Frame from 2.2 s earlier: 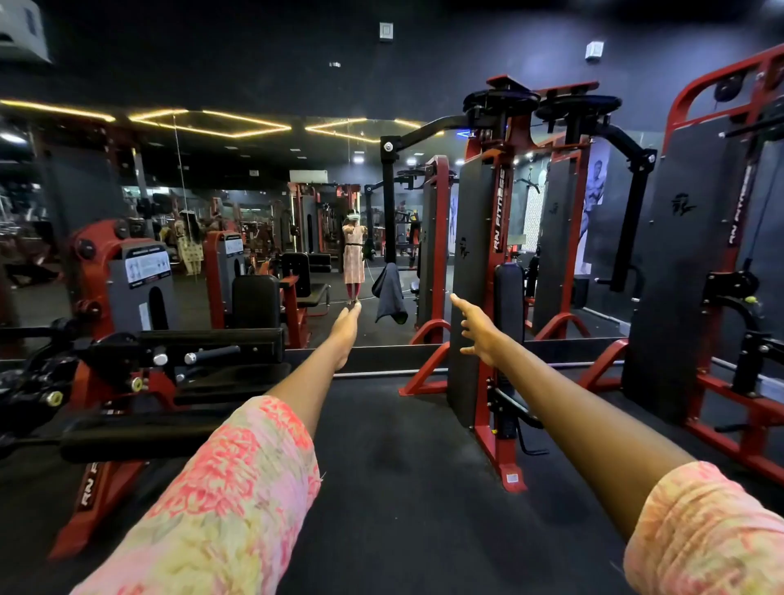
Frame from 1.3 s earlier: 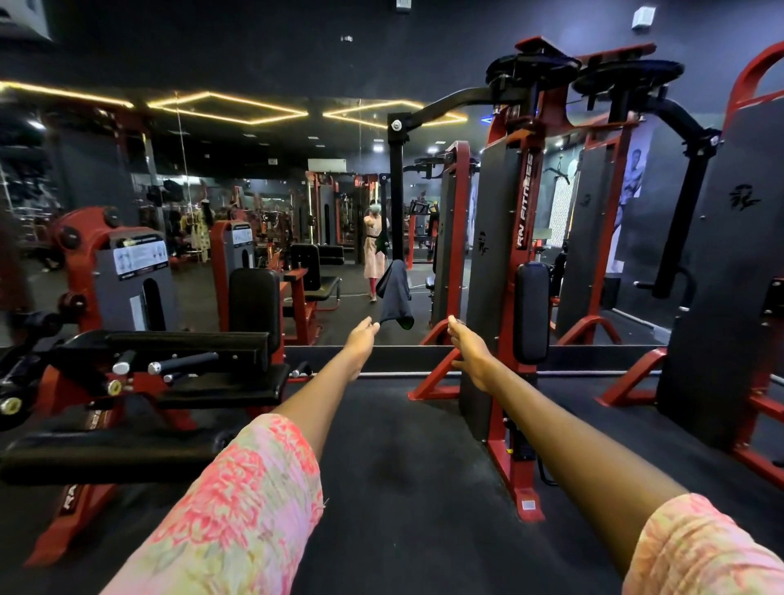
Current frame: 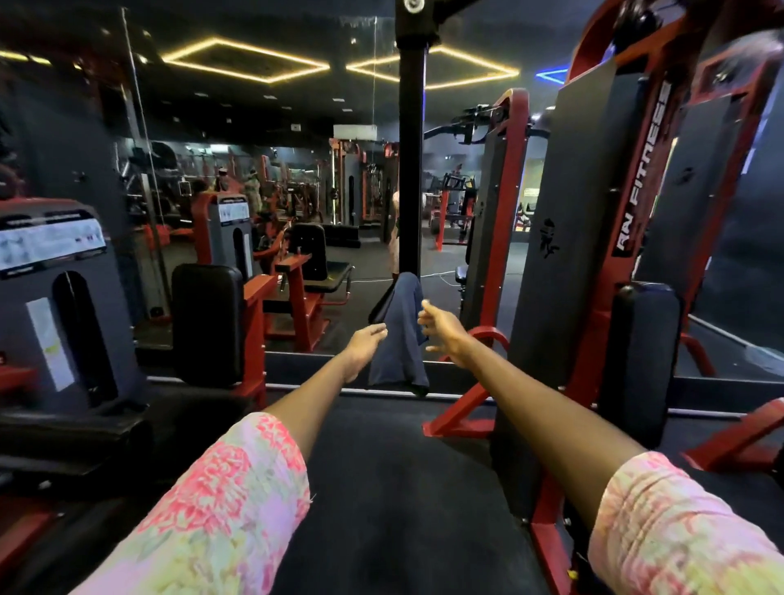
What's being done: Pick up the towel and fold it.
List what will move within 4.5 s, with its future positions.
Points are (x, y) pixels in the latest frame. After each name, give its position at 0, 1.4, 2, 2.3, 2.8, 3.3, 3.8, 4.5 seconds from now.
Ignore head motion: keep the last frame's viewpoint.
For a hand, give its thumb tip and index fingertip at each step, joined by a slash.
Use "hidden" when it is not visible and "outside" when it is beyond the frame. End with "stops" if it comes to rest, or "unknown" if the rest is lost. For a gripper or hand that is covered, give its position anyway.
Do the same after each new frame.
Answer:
dark grey towel with green underside: (399, 335) (397, 334) (395, 446) (396, 511) (382, 594) outside outside outside
left hand: (384, 336)/(383, 329) (380, 292)/(384, 290) (399, 382)/(401, 369) (389, 433)/(386, 434) (359, 524)/(352, 504) (335, 533)/(352, 496) (306, 528)/(320, 505) (404, 502)/(411, 475)
right hand: (424, 304)/(418, 316) (413, 291)/(416, 288) (425, 376)/(420, 385) (423, 407)/(421, 414) (444, 500)/(436, 517) (470, 533)/(478, 534) (460, 545)/(467, 541) (411, 497)/(422, 479)

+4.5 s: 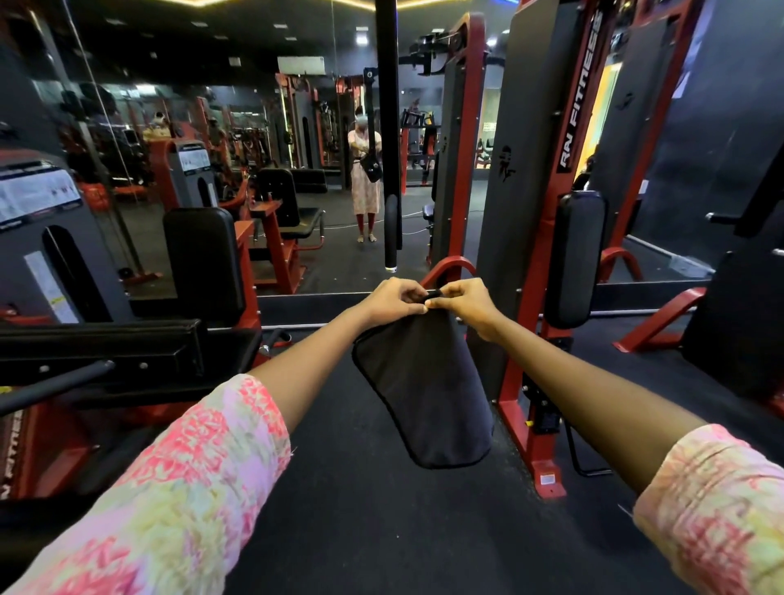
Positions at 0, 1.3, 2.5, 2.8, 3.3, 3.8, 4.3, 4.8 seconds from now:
dark grey towel with green underside: (426, 383) (389, 394) (407, 366) (414, 372) (420, 360) (415, 343) (420, 374) (434, 369)
left hand: (421, 313)/(423, 301) (377, 342)/(382, 339) (372, 327)/(373, 325) (374, 329)/(371, 316) (423, 319)/(413, 310) (396, 290)/(388, 280) (413, 341)/(398, 334) (406, 331)/(408, 341)
right hand: (426, 307)/(431, 301) (430, 357)/(414, 355) (436, 337)/(443, 328) (432, 337)/(436, 328) (452, 335)/(459, 351) (484, 368)/(485, 365) (417, 345)/(420, 333) (452, 324)/(445, 326)

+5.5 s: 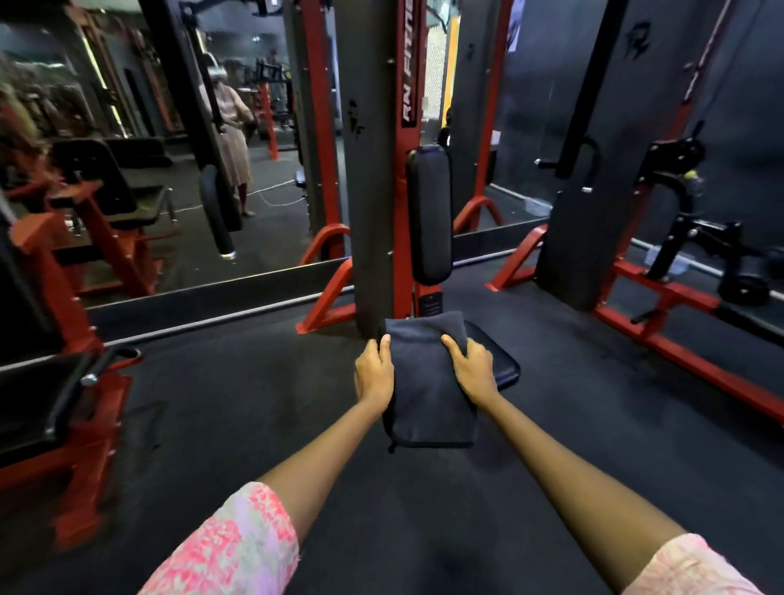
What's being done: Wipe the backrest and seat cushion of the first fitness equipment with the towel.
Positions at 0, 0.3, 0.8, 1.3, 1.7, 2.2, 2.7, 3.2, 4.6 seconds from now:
dark grey towel with green underside: (428, 380) (467, 364) (471, 277) (457, 222) (451, 187) (449, 160) (444, 162) (445, 162) (456, 160)
left hand: (383, 336)/(388, 357) (424, 324)/(426, 344) (438, 253)/(442, 259) (432, 212)/(432, 211) (432, 177)/(424, 181) (432, 150)/(421, 149) (403, 131)/(407, 133) (408, 132)/(414, 138) (417, 131)/(419, 136)
right hand: (447, 337)/(449, 356) (483, 326)/(484, 344) (481, 247)/(479, 254) (466, 201)/(469, 208) (455, 170)/(458, 166) (434, 147)/(434, 146) (421, 149)/(424, 140) (417, 156)/(423, 142) (436, 153)/(435, 141)

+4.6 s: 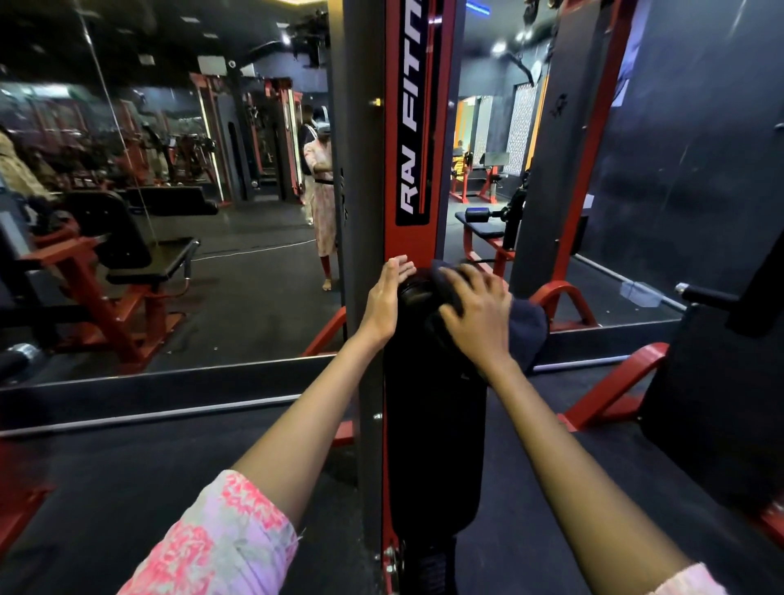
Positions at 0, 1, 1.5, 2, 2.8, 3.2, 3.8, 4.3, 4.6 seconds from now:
dark grey towel with green underside: (492, 321) (484, 360) (472, 370) (457, 392) (456, 423) (450, 453) (432, 450) (434, 450) (450, 487)
left hand: (395, 255)/(413, 257) (417, 262)/(435, 270) (420, 272)/(431, 272) (423, 294)/(422, 274) (438, 296)/(422, 270) stops
right hand: (446, 301)/(449, 270) (453, 336)/(470, 303) (440, 338)/(473, 311) (429, 356)/(463, 333) (440, 386)/(467, 367) (438, 413)/(465, 395) (417, 410)/(441, 388) (422, 407)/(447, 390) (458, 439)/(485, 436)

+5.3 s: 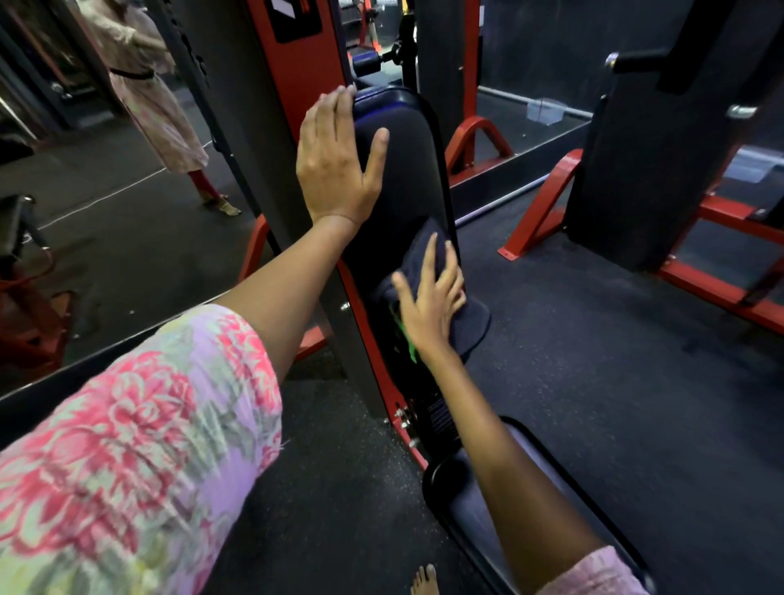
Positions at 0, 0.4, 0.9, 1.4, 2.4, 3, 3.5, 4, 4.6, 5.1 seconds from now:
dark grey towel with green underside: (435, 298) (424, 301) (435, 290) (435, 312) (431, 385) (440, 386) (440, 380) (442, 376) (463, 341) (467, 339)
left hand: (374, 120)/(341, 90) (376, 119)/(342, 89) (376, 123)/(343, 90) (427, 206)/(432, 157) (445, 247)/(446, 203) (441, 246)/(441, 204) (440, 244)/(440, 204) (439, 244)/(440, 204) (441, 249)/(444, 208) (433, 228)/(445, 195)
right hand: (399, 268)/(439, 235) (401, 255)/(438, 237) (399, 241)/(445, 221) (415, 266)/(450, 251) (414, 348)/(439, 335) (449, 342)/(469, 343) (442, 337)/(454, 335) (451, 339)/(464, 340) (448, 303)/(463, 290) (461, 291)/(473, 278)

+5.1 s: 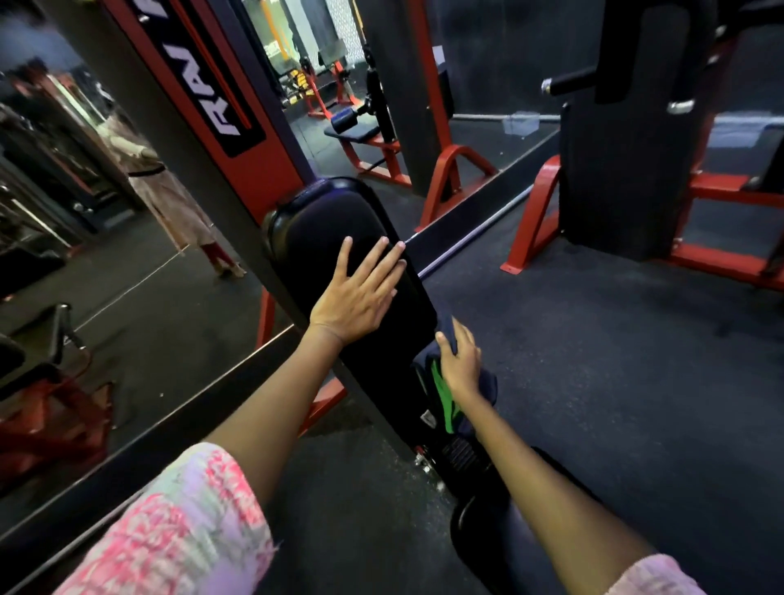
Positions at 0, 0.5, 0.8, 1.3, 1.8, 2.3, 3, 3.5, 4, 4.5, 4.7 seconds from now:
dark grey towel with green underside: (454, 378) (436, 317) (457, 290) (426, 228) (391, 190) (441, 263) (461, 318) (477, 360) (483, 413) (452, 333) (437, 302)
left hand: (391, 286)/(396, 252) (383, 269)/(366, 217) (368, 237)/(315, 187) (362, 228)/(321, 177) (361, 209)/(310, 177) (379, 222)/(346, 173) (405, 244)/(381, 221) (401, 244)/(378, 221) (403, 248)/(380, 222) (395, 248)/(384, 214) (380, 248)/(368, 204)
right hand: (438, 333)/(450, 317) (410, 289)/(417, 265) (415, 284)/(402, 261) (389, 214)/(373, 193) (341, 166)/(314, 155) (405, 251)/(395, 226) (426, 289)/(418, 277) (449, 340)/(444, 326) (462, 366)/(460, 359) (427, 292)/(425, 279) (414, 260)/(413, 246)

